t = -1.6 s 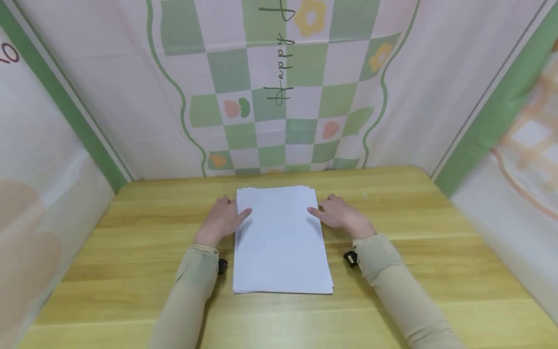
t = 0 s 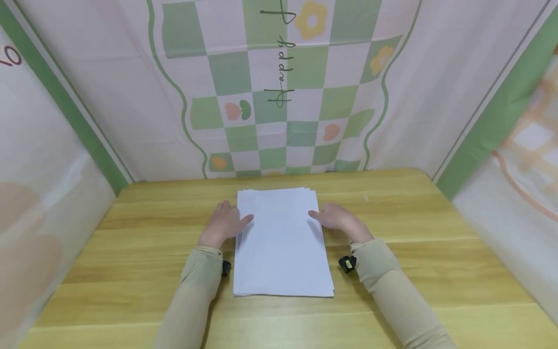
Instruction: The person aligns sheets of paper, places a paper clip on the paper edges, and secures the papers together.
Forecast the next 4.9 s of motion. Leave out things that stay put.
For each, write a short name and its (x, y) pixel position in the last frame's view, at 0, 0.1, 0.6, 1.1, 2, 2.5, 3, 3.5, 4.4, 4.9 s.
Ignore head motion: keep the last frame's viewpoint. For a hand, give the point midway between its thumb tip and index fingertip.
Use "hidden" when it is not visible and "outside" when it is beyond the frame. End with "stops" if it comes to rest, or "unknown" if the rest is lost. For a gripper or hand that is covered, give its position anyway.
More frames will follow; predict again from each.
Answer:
right hand: (329, 217) (329, 217) (329, 216) (332, 216) (331, 214) (331, 213) (330, 212) (328, 211) (328, 206) (328, 206)

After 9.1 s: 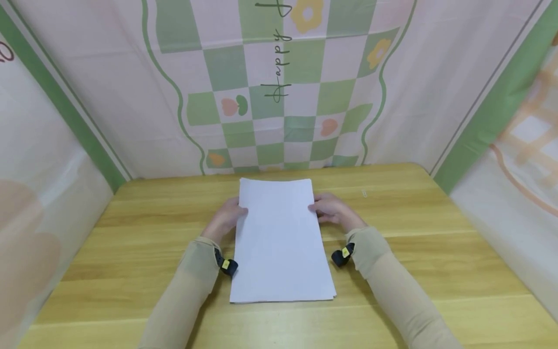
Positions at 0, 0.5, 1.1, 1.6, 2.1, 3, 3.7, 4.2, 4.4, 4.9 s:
stack of white paper sheets: (279, 238) (280, 234) (281, 229) (281, 224) (282, 219) (282, 212) (281, 206) (281, 203) (281, 201) (280, 196)
left hand: (260, 205) (260, 202) (258, 195) (258, 189) (257, 186) (256, 179) (255, 175) (255, 171) (255, 169) (252, 164)
right hand: (320, 205) (321, 199) (318, 198) (319, 192) (321, 187) (322, 177) (322, 172) (324, 170) (324, 169) (324, 163)

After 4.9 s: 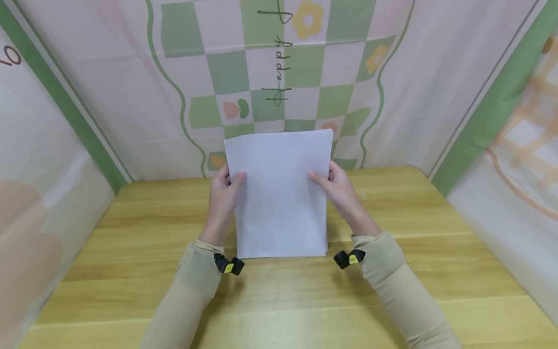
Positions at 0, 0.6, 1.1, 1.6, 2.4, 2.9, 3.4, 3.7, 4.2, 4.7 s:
stack of white paper sheets: (280, 197) (280, 189) (280, 183) (279, 183) (278, 182) (278, 181) (279, 178) stops
left hand: (254, 166) (251, 163) (251, 161) (252, 163) (252, 166) (256, 184) (259, 194) (259, 194) (260, 191) (255, 199)
right hand: (323, 165) (323, 161) (326, 159) (325, 159) (325, 163) (320, 182) (320, 198) (320, 196) (318, 194) (320, 201)

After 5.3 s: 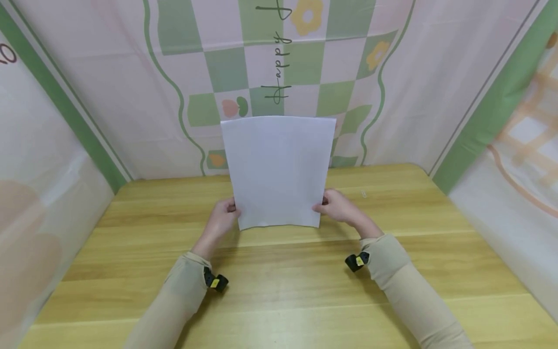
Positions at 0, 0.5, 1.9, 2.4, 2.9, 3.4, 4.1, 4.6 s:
stack of white paper sheets: (279, 174) (277, 176) (277, 177) (277, 178) (278, 178) (279, 180) (279, 183) (282, 191)
left hand: (253, 205) (254, 197) (255, 166) (252, 155) (253, 154) (252, 149) (250, 145) (258, 149)
right hand: (325, 207) (320, 193) (323, 152) (323, 144) (323, 142) (325, 139) (328, 132) (329, 135)

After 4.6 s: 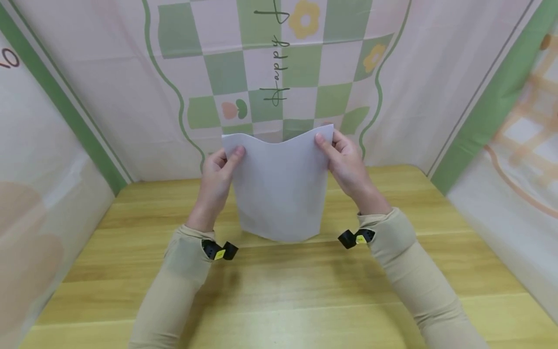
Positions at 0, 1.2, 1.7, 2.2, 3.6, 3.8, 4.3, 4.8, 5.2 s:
stack of white paper sheets: (280, 192) (284, 185) (281, 188) (279, 182) stops
left hand: (257, 150) (259, 166) (264, 183) (261, 179) (257, 196) (258, 199) (258, 207) stops
right hand: (326, 136) (323, 160) (319, 179) (318, 175) (319, 194) (318, 196) (319, 207) (321, 211) (322, 212)

